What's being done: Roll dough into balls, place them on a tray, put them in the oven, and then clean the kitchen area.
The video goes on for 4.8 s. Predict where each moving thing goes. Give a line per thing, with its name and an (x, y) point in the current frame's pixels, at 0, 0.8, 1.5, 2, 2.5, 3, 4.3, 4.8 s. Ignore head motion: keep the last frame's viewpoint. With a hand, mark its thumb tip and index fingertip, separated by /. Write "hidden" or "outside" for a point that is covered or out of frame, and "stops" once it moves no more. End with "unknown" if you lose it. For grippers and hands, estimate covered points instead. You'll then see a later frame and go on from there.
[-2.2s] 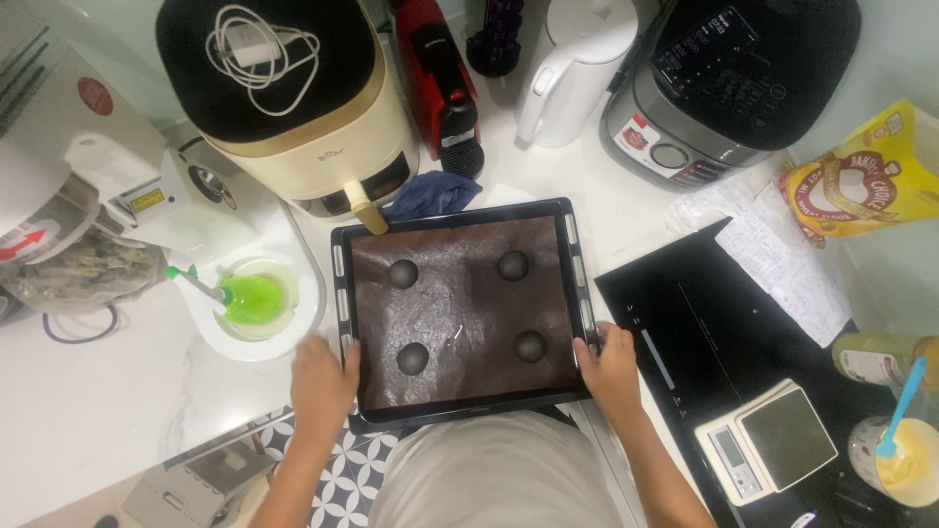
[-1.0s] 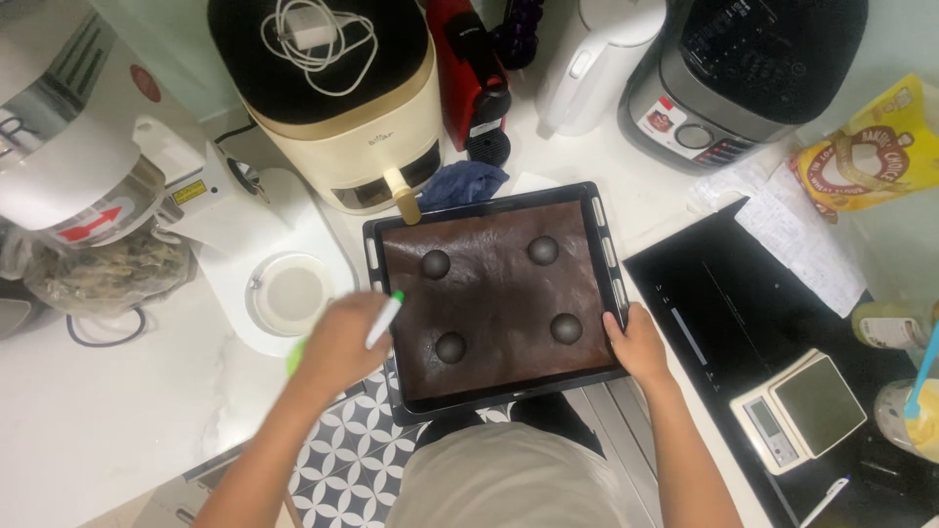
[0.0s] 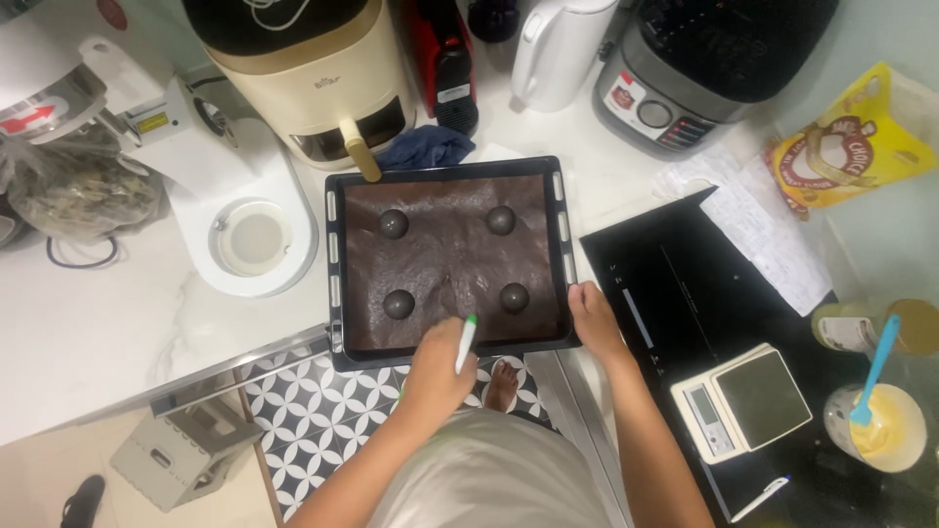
black baking tray with liner and dough balls: (449, 261) (449, 353) (449, 353) (449, 353) (448, 272) (449, 279) hidden hidden
green spray bottle: (461, 355) (386, 354) (217, 4) outside hidden hidden hidden hidden
left hand: (467, 358)/(464, 346) (384, 333)/(376, 332) outside unknown
right hand: (573, 286)/(576, 297) outside unknown

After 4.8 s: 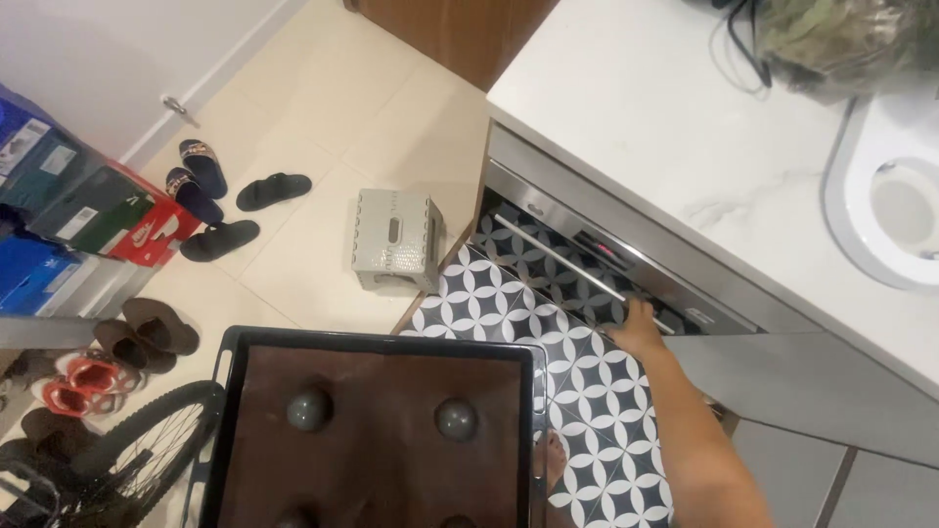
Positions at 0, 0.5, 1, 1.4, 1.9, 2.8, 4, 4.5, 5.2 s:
black baking tray with liner and dough balls: hidden (455, 402) (520, 329) (538, 315) (539, 303) (559, 273) hidden hidden hidden
glass oven door with steel handle: (572, 276) (521, 309) (501, 390) (510, 367) (525, 352) (543, 328) (657, 290) (777, 335) hidden
right hand: (606, 327)/(627, 295) (540, 450)/(546, 429) (521, 451)/(524, 421) (532, 443)/(532, 420) (539, 433)/(538, 414) (534, 410)/(539, 413) (651, 360)/(660, 327) outside outside

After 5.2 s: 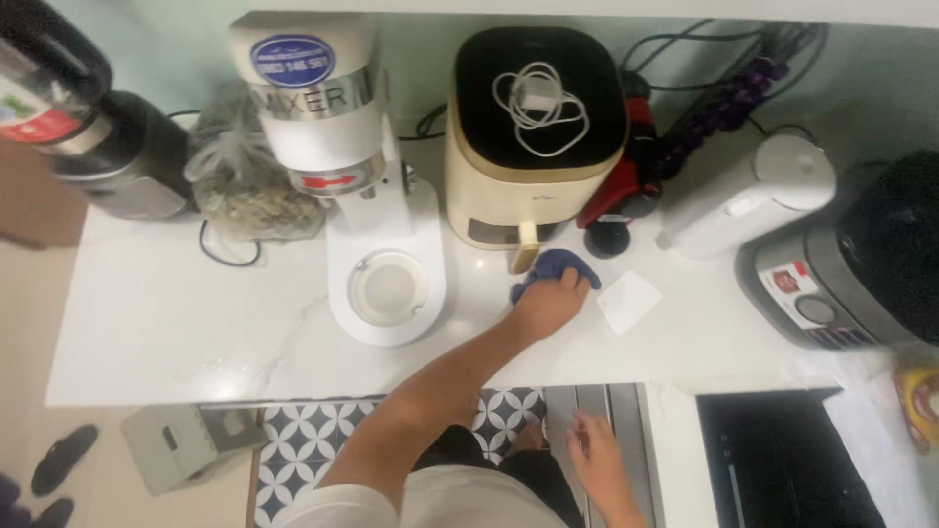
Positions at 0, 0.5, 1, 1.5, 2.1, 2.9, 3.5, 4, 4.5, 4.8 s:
dark blue cloth: (556, 273) (258, 350) (496, 339) (475, 319) (703, 336) (701, 359) (692, 328) (651, 383) outside outside
white plastic dough scraper: (628, 301) (625, 293) (629, 287) (740, 435) (573, 385) hidden hidden (564, 311) (564, 311) hidden
left hand: (565, 299)/(570, 290) (286, 339)/(236, 330) (523, 348)/(493, 325) (508, 318)/(478, 292) (715, 338)/(746, 323) (717, 366)/(750, 371) (710, 348)/(739, 336) (698, 392)/(693, 374) outside outside
right hand: (568, 434)/(572, 413) (608, 317)/(645, 257) (615, 306)/(655, 254) (741, 426)/(754, 453) (598, 386)/(605, 372) (622, 384)/(625, 385) (648, 426)/(635, 408) (629, 446)/(627, 431) outside outside

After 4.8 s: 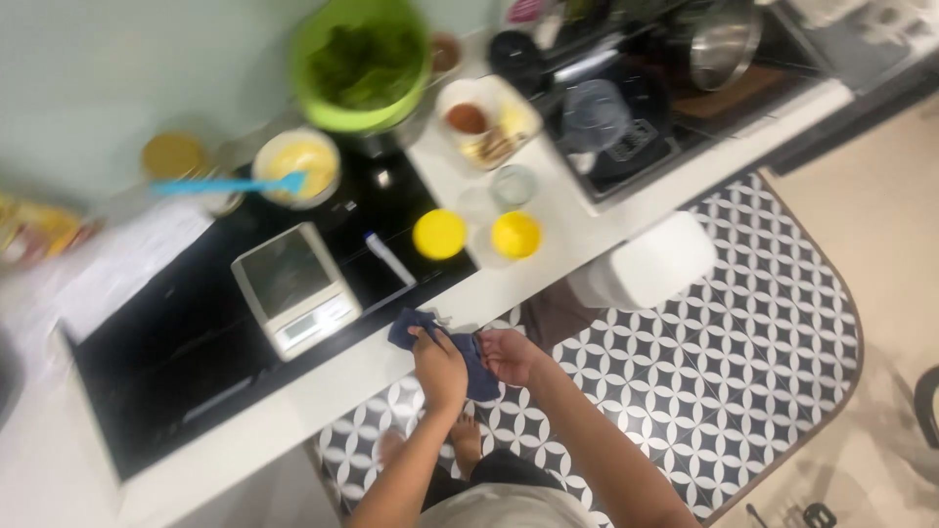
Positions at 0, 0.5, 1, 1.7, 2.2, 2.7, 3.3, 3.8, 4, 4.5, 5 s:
dark blue cloth: (445, 349) (610, 265) (766, 138) (583, 203) stops
clear plastic cup: (596, 114) (596, 114) (596, 114) (596, 114) (596, 114) (596, 114) (612, 95) (633, 82) (652, 83) (674, 102) (733, 59)
round black cooker lid: (625, 123) (625, 123) (625, 123) (625, 123) (625, 123) (625, 123) (625, 123) (623, 106) (620, 105) (682, 35) outside
left hand: (439, 330)/(419, 326) (624, 232)/(608, 229) (812, 75)/(792, 75) (709, 188)/(682, 184) (774, 129)/(770, 142) (754, 84)/(747, 88) (633, 70)/(597, 71) (639, 82)/(611, 96) (644, 99)/(624, 106) (651, 113)/(613, 135) (637, 142)/(626, 142)
right hand: (482, 332)/(483, 339) (660, 237)/(640, 243) (813, 132)/(790, 131) (813, 60)/(800, 64) (751, 34)/(740, 41) (749, 32)/(735, 26) (713, 63)/(691, 68) (663, 59)/(648, 70) (662, 60)/(653, 63) outside outside

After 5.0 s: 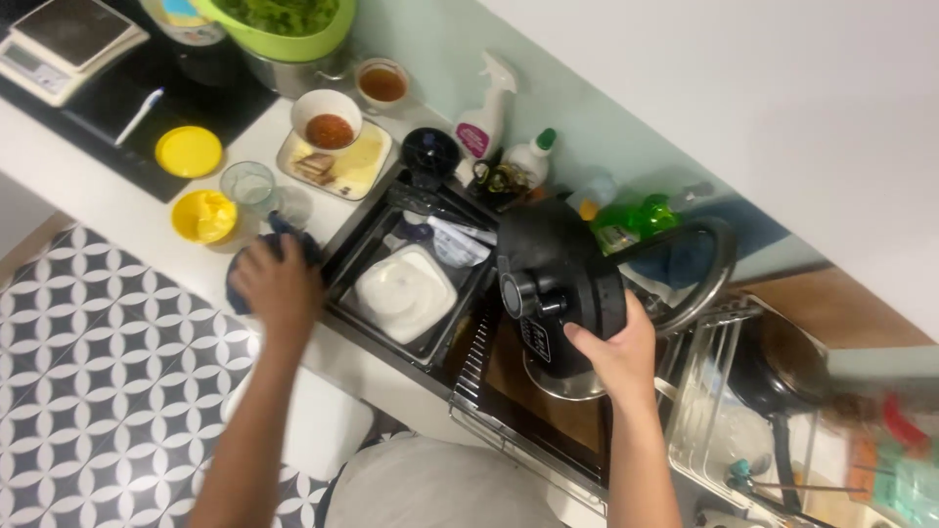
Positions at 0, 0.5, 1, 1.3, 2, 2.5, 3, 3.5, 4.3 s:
dark blue cloth: (271, 267) (589, 270) (578, 243) (507, 307) (517, 285) (531, 353) (565, 262) (570, 292) (546, 271)
round black cooker lid: (558, 290) (543, 312) (571, 324) (586, 279) (550, 280) (562, 289) (567, 293) (552, 345) (552, 300)
left hand: (320, 266)/(293, 242) (538, 302)/(587, 263) (529, 270)/(588, 278) (533, 339)/(541, 292) (556, 357)/(575, 307) (558, 389)/(551, 338) (610, 280)/(595, 275) (578, 347)/(601, 320) (592, 336)/(587, 278)
right hand: (572, 328)/(590, 295) (598, 344)/(606, 293) (671, 358)/(666, 306) (670, 330)/(675, 294) (626, 338)/(638, 295) (630, 325)/(623, 303) (551, 345)/(591, 310) (559, 380)/(581, 311) (632, 292)/(584, 271)

